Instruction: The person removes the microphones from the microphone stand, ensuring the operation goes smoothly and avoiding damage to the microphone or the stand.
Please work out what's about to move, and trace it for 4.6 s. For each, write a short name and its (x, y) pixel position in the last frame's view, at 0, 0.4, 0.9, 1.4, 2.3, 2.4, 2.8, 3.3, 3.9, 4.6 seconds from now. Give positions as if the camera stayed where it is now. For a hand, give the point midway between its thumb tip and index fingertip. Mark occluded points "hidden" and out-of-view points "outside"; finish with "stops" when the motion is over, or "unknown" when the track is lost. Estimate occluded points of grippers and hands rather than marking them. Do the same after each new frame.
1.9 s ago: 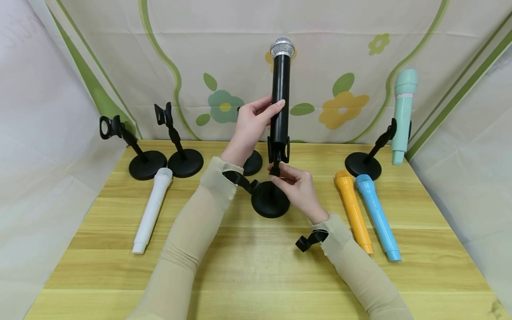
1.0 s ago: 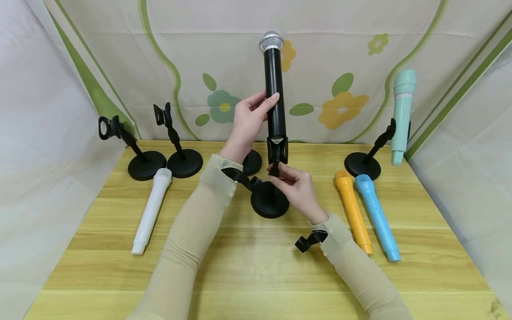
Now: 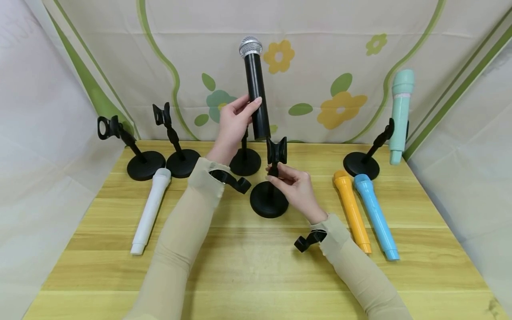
black microphone with silver head: (256, 89) (244, 90) (229, 101) (223, 122) (215, 159) (211, 161) (203, 169) (193, 180) (187, 202) (183, 209)
left hand: (257, 93) (245, 96) (230, 109) (222, 130) (211, 166) (208, 168) (200, 176) (190, 187) (182, 205) (178, 212)

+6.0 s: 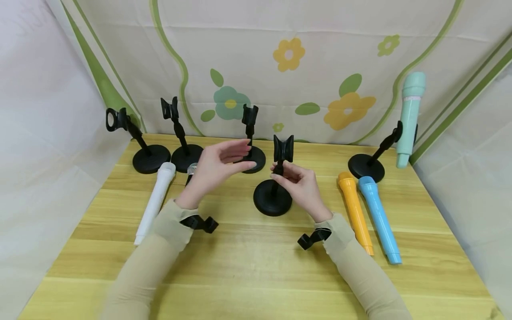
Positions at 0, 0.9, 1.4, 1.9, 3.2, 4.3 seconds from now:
black microphone stand: (276, 180) (276, 180) (276, 180) (276, 181) (276, 180) (290, 163)
left hand: (251, 152) (284, 157) (281, 158) (280, 158) (282, 164) (271, 168)
right hand: (274, 170) (274, 172) (273, 172) (274, 173) (273, 173) (289, 153)

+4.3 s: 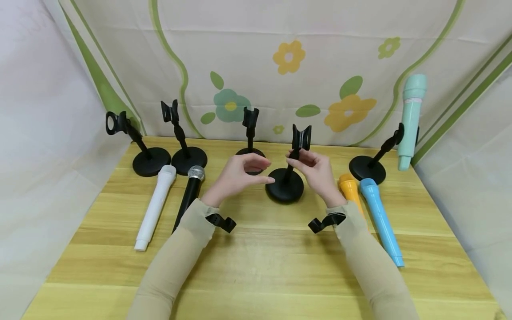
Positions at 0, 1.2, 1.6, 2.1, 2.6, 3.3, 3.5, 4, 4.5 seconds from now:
black microphone stand: (291, 166) (296, 148) stops
mint green microphone: (410, 122) (410, 122) (410, 122) (410, 122) (410, 122) (410, 122) (410, 122) (412, 121) (428, 109)
black microphone stand: (382, 151) (382, 151) (382, 151) (382, 151) (382, 151) (382, 151) (383, 151) (383, 151) (391, 143)
left hand: (272, 171) (273, 182) (275, 182) (276, 182) (277, 183) stops
right hand: (290, 156) (301, 138) (325, 145) (353, 153) (376, 161) (389, 153) (389, 150) (390, 149) (398, 143)

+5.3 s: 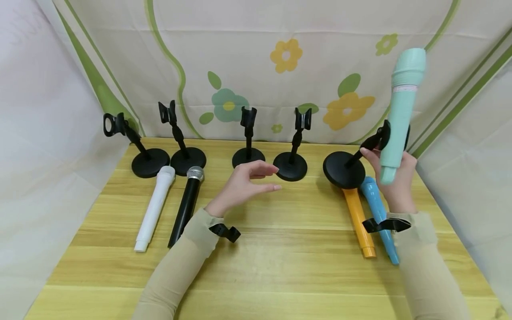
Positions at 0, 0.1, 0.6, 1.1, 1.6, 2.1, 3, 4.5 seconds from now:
mint green microphone: (400, 116) (393, 118) (357, 134) (312, 151) (281, 162) (276, 162) (277, 161) (278, 151)
black microphone stand: (362, 152) (357, 155) (331, 166) (295, 181) (271, 192) stops
left hand: (278, 178) (278, 178) (277, 169) (280, 162) (279, 153) (279, 152) (280, 149) (281, 136)
right hand: (370, 151) (366, 154) (336, 167) (300, 177) (278, 186) (275, 185) (278, 181) (276, 181)

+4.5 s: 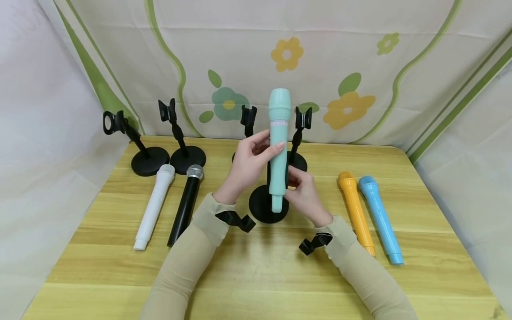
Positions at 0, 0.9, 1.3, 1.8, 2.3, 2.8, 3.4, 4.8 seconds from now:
mint green microphone: (278, 150) (279, 141) (278, 141) (278, 142) (278, 141) (278, 142) (278, 141) (279, 130)
left hand: (281, 136) (281, 127) (279, 129) (275, 143) (276, 149) (277, 149) (277, 147) (276, 135)

